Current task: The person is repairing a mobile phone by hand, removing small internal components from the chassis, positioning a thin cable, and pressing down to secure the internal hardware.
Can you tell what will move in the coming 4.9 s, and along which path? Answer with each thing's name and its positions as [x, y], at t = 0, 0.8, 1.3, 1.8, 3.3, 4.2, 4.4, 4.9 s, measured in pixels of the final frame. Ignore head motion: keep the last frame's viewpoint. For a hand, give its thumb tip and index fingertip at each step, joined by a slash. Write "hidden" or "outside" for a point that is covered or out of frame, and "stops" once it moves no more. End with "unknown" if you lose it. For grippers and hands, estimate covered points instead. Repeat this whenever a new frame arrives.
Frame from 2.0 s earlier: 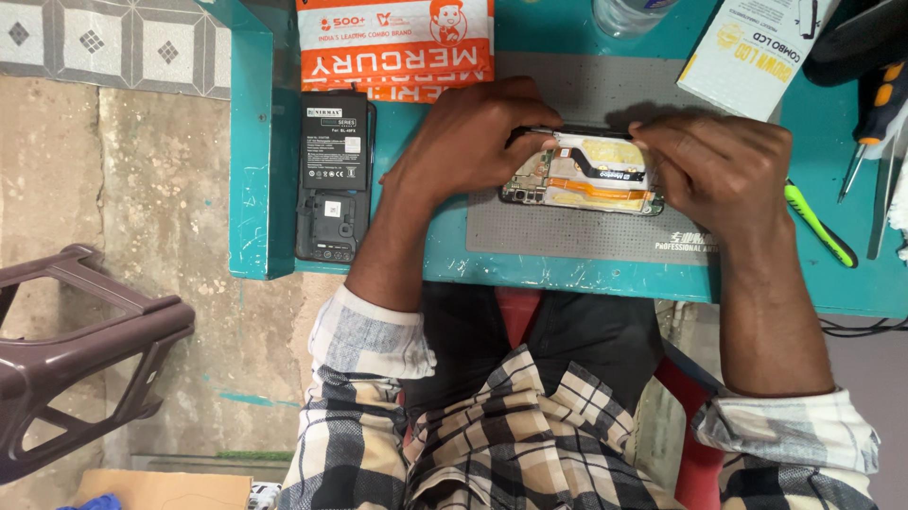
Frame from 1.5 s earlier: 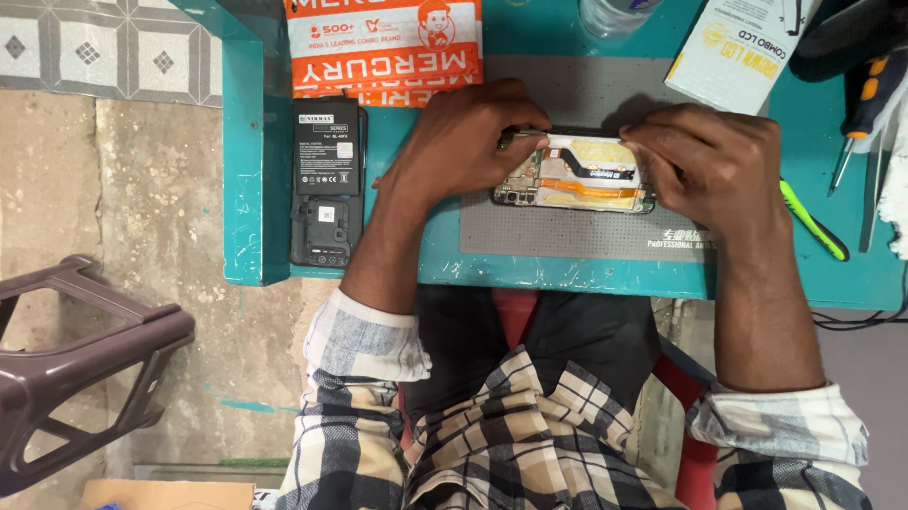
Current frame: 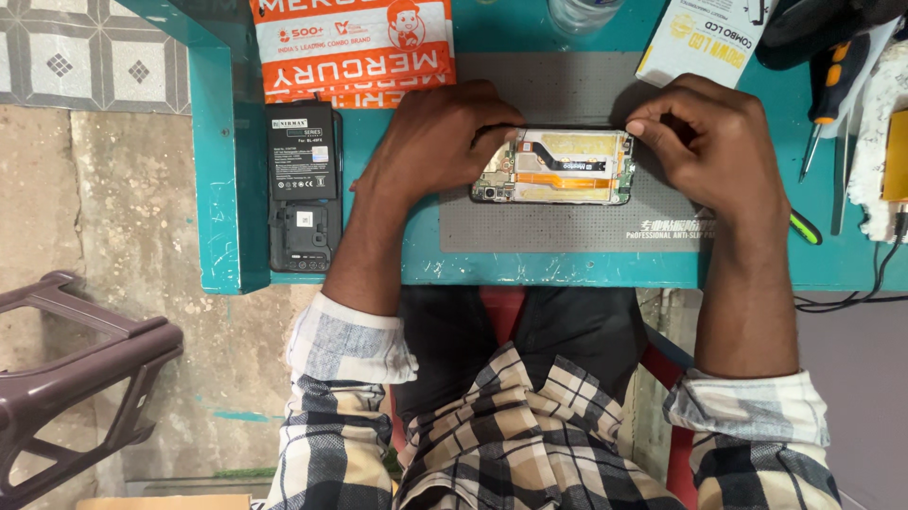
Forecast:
thin black antenna cable: hidden [575, 108] [571, 116] [580, 135] [586, 211] [582, 212] [583, 215] [592, 225]
left hand: [512, 134]/[513, 122] [508, 133]/[509, 119] [505, 117]/[503, 113] [511, 106]/[508, 98] [565, 199]/[568, 180] [570, 201]/[571, 180] [578, 201]/[579, 180] [590, 195]/[585, 180]
right hand: [635, 125]/[641, 123] [639, 113]/[647, 114] [635, 115]/[644, 112] [638, 175]/[650, 166] [655, 201]/[664, 201] [634, 201]/[648, 200] [630, 202]/[641, 205] [629, 200]/[638, 205]

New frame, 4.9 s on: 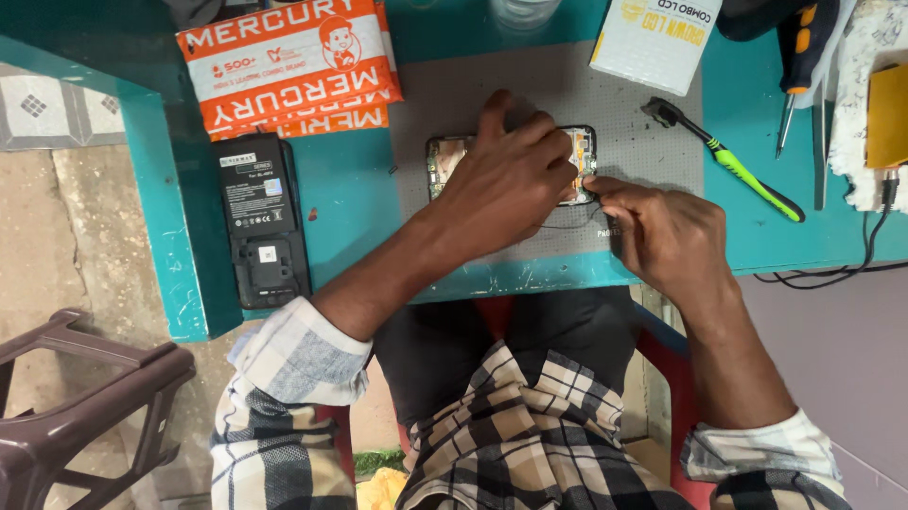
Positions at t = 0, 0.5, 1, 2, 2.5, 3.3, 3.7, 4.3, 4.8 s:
thin black antenna cable: [570, 227] [571, 241] [569, 245] [571, 248] [558, 237] [565, 236] [543, 231] [529, 230] [526, 223]
left hand: [566, 195]/[559, 179] [550, 182]/[577, 175] [556, 175]/[579, 179] [587, 183]/[580, 182] [538, 163]/[567, 170] [547, 170]/[580, 171] [531, 163]/[555, 167] [528, 167]/[543, 168] [522, 171]/[556, 169]
right hand: [609, 197]/[617, 202] [613, 204]/[620, 207] [606, 216]/[617, 218] [608, 212]/[613, 216] [606, 216]/[614, 220] [636, 203]/[644, 214] [599, 218]/[612, 223] [589, 209]/[585, 211] [589, 203]/[582, 199]

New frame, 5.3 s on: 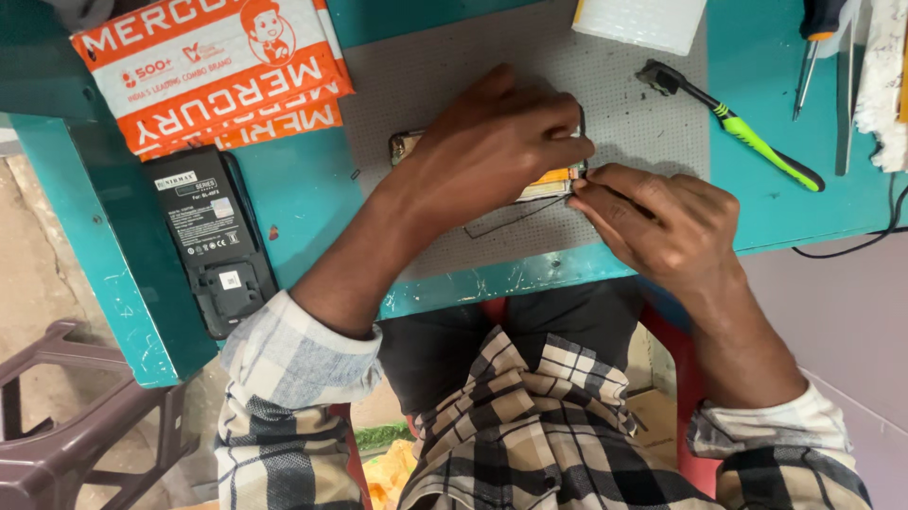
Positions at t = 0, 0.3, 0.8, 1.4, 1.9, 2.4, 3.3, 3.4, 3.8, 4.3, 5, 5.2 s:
thin black antenna cable: [516, 218] [517, 218] [509, 220] [514, 215] [515, 207] [515, 207] [515, 206] [513, 207] [498, 209] [485, 211] stops
left hand: [546, 163]/[582, 151] [551, 134]/[598, 115] [458, 252]/[449, 230] [456, 238]/[468, 226] [452, 222]/[465, 209] [463, 224]/[464, 210] [461, 224]/[478, 208] [461, 226]/[478, 208] [460, 225]/[477, 207] [475, 229]/[444, 184] [473, 228]/[461, 200] [471, 226]/[468, 210]
right hand: [570, 200]/[582, 192] [575, 199]/[584, 195] [574, 196]/[582, 196] [575, 199]/[581, 200] [573, 201]/[578, 199] [569, 202]/[570, 197] [576, 205]/[552, 200] [577, 205]/[551, 198] [544, 211]/[513, 207] [531, 212]/[505, 204] [525, 213]/[500, 205] [523, 211]/[500, 202]

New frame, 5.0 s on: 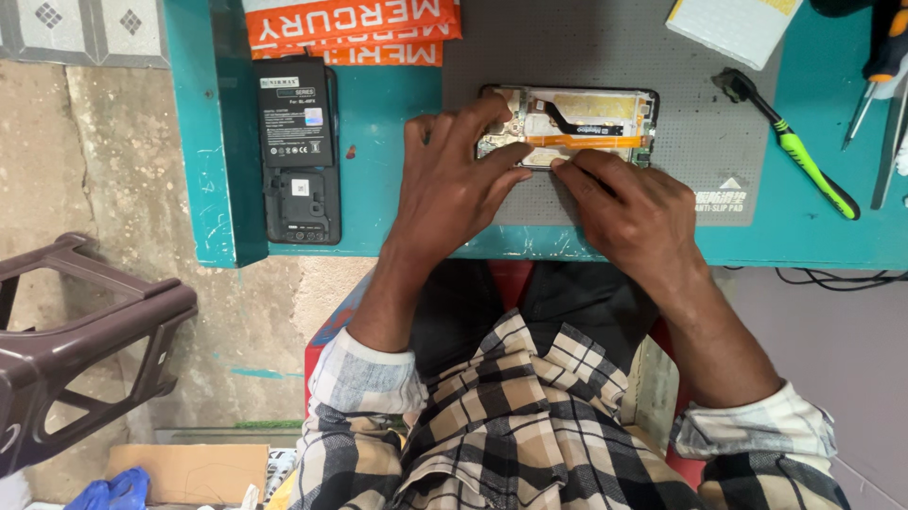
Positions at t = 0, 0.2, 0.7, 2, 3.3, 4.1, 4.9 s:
thin black antenna cable: [542, 169] [541, 168] [542, 168] [625, 176] [570, 207] [565, 194] [562, 193]
left hand: [529, 182]/[526, 151] [527, 179]/[529, 162] [525, 178]/[525, 165] [560, 227]/[564, 207] [521, 188]/[525, 173] [513, 198]/[510, 183] [510, 198]/[507, 181]
right hand: [576, 180]/[558, 164] [574, 177]/[558, 161] [576, 178]/[561, 162] [610, 195]/[598, 198] [607, 226]/[599, 180] [617, 189]/[609, 183] [617, 190]/[618, 186]

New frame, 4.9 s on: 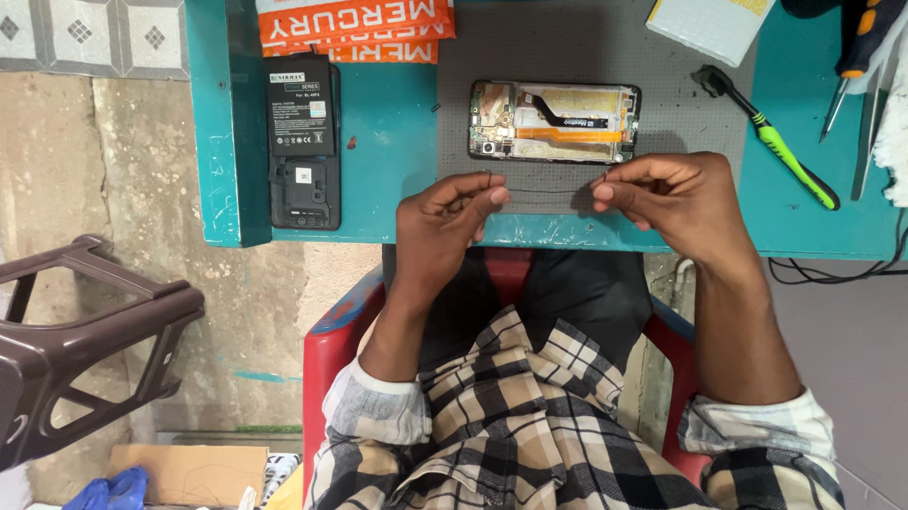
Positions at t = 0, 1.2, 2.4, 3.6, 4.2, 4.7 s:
thin black antenna cable: [550, 191] [541, 200] [543, 209] [545, 208] [548, 214] [549, 206]
left hand: [500, 195]/[498, 180] [493, 206]/[495, 196] [494, 212]/[497, 202] stops
right hand: [603, 188]/[603, 185] [579, 316]/[627, 272] [576, 320]/[620, 273] [572, 312]/[578, 282] [600, 234]/[606, 200] [600, 213]/[599, 203]

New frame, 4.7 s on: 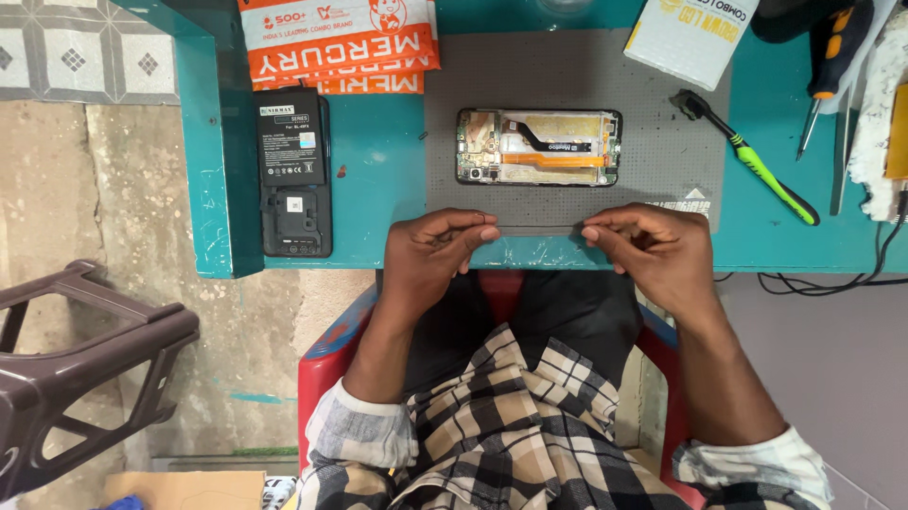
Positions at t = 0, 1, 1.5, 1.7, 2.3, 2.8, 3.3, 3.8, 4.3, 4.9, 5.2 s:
right hand: [591, 231]/[590, 221] [601, 228]/[599, 212] [768, 402]/[777, 389] unknown

